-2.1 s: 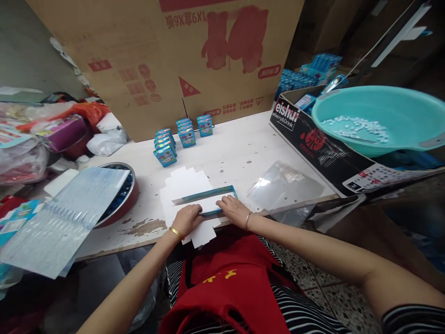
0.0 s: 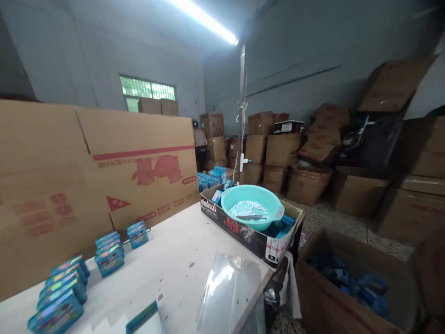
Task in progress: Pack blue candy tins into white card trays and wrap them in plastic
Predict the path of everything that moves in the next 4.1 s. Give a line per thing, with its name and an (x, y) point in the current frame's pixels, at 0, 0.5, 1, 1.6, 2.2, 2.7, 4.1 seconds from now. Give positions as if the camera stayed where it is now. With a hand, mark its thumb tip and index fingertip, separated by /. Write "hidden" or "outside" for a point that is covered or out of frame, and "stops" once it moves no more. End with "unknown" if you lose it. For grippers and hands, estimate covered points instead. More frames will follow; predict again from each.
white and blue card tray: outside outside outside outside outside outside (155, 280)

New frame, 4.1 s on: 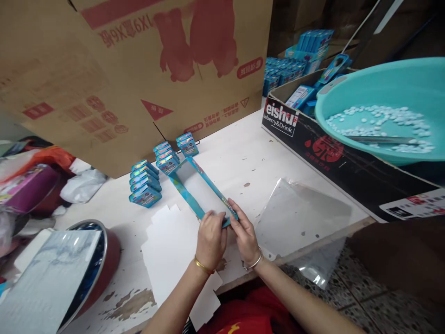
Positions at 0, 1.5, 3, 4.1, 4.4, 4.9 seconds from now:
white and blue card tray: (202, 192) (201, 209) (210, 216) stops
three blue candy tins: (145, 190) (144, 194) (194, 190) stops
two blue candy tins: (142, 170) (142, 170) (142, 175) (136, 229) (155, 246) (151, 252)
single blue candy tin: (189, 148) (189, 148) (189, 148) (159, 268) (166, 272) (164, 269)
left hand: (222, 227)/(229, 215) (149, 201)/(139, 177) (144, 181)/(138, 167) (144, 238)/(135, 219) (167, 256)/(157, 232) (169, 291)/(151, 234)
right hand: (232, 216)/(229, 200) (209, 212)/(209, 194) (193, 155)/(198, 144) (167, 271)/(164, 263) (174, 276)/(169, 260) (176, 275)/(176, 235)

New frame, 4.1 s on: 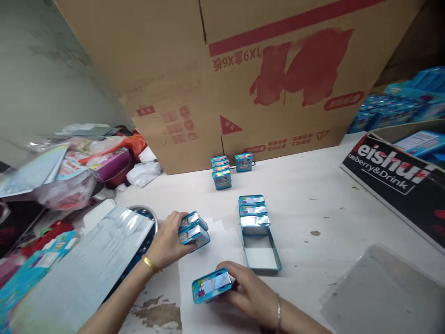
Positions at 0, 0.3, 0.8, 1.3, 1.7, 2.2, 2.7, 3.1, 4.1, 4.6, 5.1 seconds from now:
white and blue card tray: (260, 246) (260, 246) (260, 246) (260, 246) (260, 246) (258, 249) (271, 255) (275, 262) (263, 285) (261, 276) (260, 266)
two blue candy tins: (194, 229) (205, 257) (202, 265) (207, 276) (209, 268) (277, 250) (276, 240) (275, 235) (258, 250) (250, 241) (243, 233)
single blue candy tin: (212, 286) (211, 289) (210, 284) (220, 295) (212, 285) (267, 265) (265, 256) (264, 252) (263, 268) hidden hidden
left hand: (197, 241)/(193, 217) (214, 272)/(207, 239) (213, 317)/(205, 240) (214, 327)/(211, 249) (207, 289)/(201, 240) (265, 273)/(257, 228) (260, 261)/(261, 224) (260, 259)/(263, 218) (261, 287)/(263, 233) unknown
right hand: (219, 294)/(217, 282) (218, 299)/(215, 277) (217, 298)/(227, 252) (225, 271)/(224, 243) (241, 264)/(237, 235) (273, 248)/(267, 227) (278, 244)/(268, 227) (279, 183)/(276, 176) (248, 210)/(249, 195) unknown

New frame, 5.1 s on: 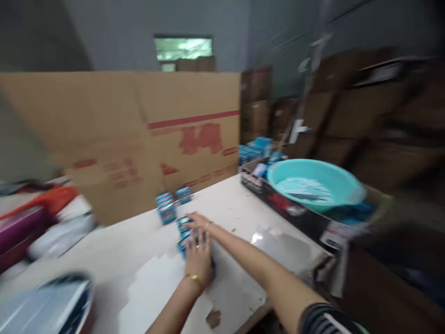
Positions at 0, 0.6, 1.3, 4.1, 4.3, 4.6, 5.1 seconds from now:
two blue candy tins: (189, 245) (204, 245) (203, 250) stops
left hand: (210, 264)/(211, 234) (198, 239)/(195, 231) (209, 247)/(203, 228) (134, 324)/(136, 323) (188, 320)/(189, 313) (251, 313)/(251, 312) (281, 304)/(279, 306)

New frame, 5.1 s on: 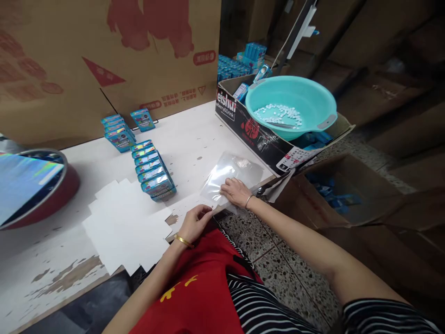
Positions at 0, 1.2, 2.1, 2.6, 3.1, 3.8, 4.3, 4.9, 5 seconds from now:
white and blue card tray: (159, 188) (159, 188) (158, 188) (132, 207) (136, 291) (147, 261) (147, 252) (139, 255) (139, 255)
three blue candy tins: (147, 157) (147, 157) (148, 159) (105, 177) (114, 250) (138, 222) (139, 222) (134, 223) (134, 223)
two blue candy tins: (152, 173) (152, 173) (155, 175) (113, 208) (102, 315) (129, 270) (132, 263) stops
single blue candy tin: (156, 185) (156, 185) (159, 185) (119, 228) outside (123, 309) (125, 295) stops
clear plastic bag: (232, 181) (223, 179) (198, 173) (153, 173) (154, 194) (150, 186) (148, 184) (136, 185) (133, 186)
left hand: (215, 212)/(214, 213) (211, 190)/(209, 186) (134, 153)/(151, 158) (87, 192)/(110, 186) (83, 286)/(90, 269) (113, 247)/(125, 226) unknown
right hand: (220, 193)/(223, 192) (203, 208)/(199, 180) (167, 173)/(160, 173) (140, 197)/(129, 194) (157, 218)/(152, 222) (148, 202)/(141, 204) (155, 203)/(142, 202) (150, 199)/(150, 204) (149, 199)/(148, 204)

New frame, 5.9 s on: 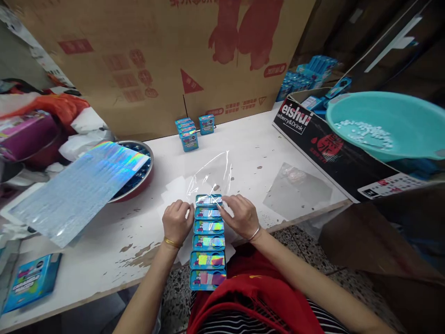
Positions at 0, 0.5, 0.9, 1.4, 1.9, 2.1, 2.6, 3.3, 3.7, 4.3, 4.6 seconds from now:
white and blue card tray: (211, 246) (211, 246) (211, 246) (205, 263) (198, 220) (199, 224) (199, 222) (196, 201) (194, 198) (197, 188) (197, 189)
three blue candy tins: (209, 213) (209, 213) (209, 213) (195, 232) (190, 191) (191, 194) (191, 194) (186, 179) (186, 177) (186, 171) (185, 172)
two blue candy tins: (209, 251) (209, 251) (209, 251) (207, 270) (194, 218) (195, 222) (196, 220) (196, 199) (195, 197) (204, 185) (202, 186)
single blue candy tin: (208, 279) (208, 279) (208, 279) (213, 299) (197, 237) (198, 242) (199, 241) (201, 212) (201, 209) (213, 194) (211, 196)
clear plastic bag: (210, 181) (206, 181) (206, 204) (198, 237) (193, 206) (194, 209) (195, 212) (193, 195) (193, 191) (198, 182) (197, 184)
left hand: (192, 206)/(191, 214) (191, 212)/(189, 220) (190, 224)/(189, 233) (190, 277)/(192, 283) (177, 229)/(177, 244) (178, 234)/(180, 245) (195, 253)/(180, 229) (200, 224)/(195, 224) (201, 218)/(196, 223) (217, 209)/(210, 216) (180, 165)/(169, 161)
right hand: (222, 208)/(221, 204) (225, 209)/(226, 214) (225, 226)/(228, 230) (228, 262)/(232, 264) (209, 218)/(214, 222) (213, 222)/(218, 228) (211, 255)/(215, 210) (211, 217)/(209, 210) (209, 212)/(205, 197) (221, 196)/(220, 188) (232, 191)/(224, 203)

